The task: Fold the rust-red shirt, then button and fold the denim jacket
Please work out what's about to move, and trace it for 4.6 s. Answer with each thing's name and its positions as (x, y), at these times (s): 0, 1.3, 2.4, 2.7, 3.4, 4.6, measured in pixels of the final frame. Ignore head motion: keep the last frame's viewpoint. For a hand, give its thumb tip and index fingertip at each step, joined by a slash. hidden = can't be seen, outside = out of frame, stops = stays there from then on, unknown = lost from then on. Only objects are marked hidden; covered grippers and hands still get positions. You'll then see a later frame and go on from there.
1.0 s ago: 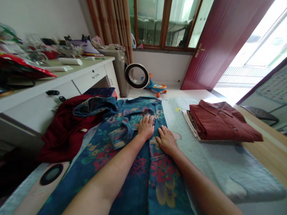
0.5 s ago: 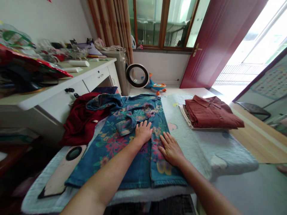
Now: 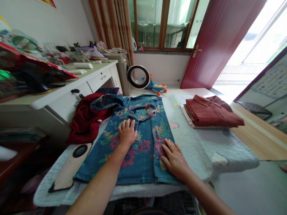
blue floral denim jacket: (134, 139) (133, 138) (133, 138) (133, 139) (131, 138) (132, 132)
left hand: (136, 130)/(134, 121) (117, 118)/(109, 117) (111, 126)/(105, 116) (110, 122)/(112, 121) (107, 114)/(106, 106) (144, 110)/(147, 110)
right hand: (163, 157)/(161, 146) (147, 122)/(147, 118) (150, 121)/(151, 114) (150, 121)/(152, 114) (151, 121)/(153, 115) (151, 116)/(152, 115)

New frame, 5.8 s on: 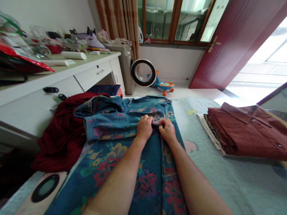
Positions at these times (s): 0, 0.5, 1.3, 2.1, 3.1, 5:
blue floral denim jacket: (132, 150) (132, 150) (133, 153) (132, 157) (131, 159) (134, 153)
left hand: (148, 122)/(153, 123) (143, 127)/(148, 127) (142, 136)/(143, 132) (130, 131)/(132, 131) (95, 121)/(101, 119) (137, 113)/(135, 115)
right hand: (162, 127)/(159, 125) (163, 126)/(159, 125) (151, 129)/(148, 128) (154, 126)/(151, 126) (156, 125)/(153, 125) (158, 127)/(154, 127)

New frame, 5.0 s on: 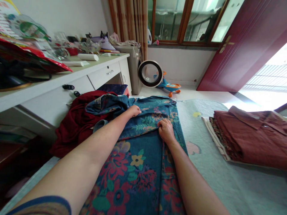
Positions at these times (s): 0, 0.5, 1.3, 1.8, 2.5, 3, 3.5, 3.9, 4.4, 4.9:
blue floral denim jacket: (136, 149) (137, 147) (137, 149) (135, 150) (135, 153) (134, 153) (135, 154) (134, 153) stops
left hand: (141, 112)/(140, 114) (144, 112)/(142, 112) (147, 131)/(152, 122) (132, 132)/(138, 126) (106, 141)/(113, 134) (105, 136)/(99, 130) (102, 133)/(99, 138) (107, 132)/(107, 124) (151, 144)/(161, 137) (159, 178)/(174, 177)
right hand: (161, 127)/(157, 127) (160, 127)/(157, 127) (170, 120)/(166, 119) (164, 124)/(160, 123) (163, 124)/(159, 123) (163, 124)/(160, 123) (163, 124)/(160, 124) (160, 124)/(157, 119) (168, 120)/(163, 118) (161, 125)/(164, 127)

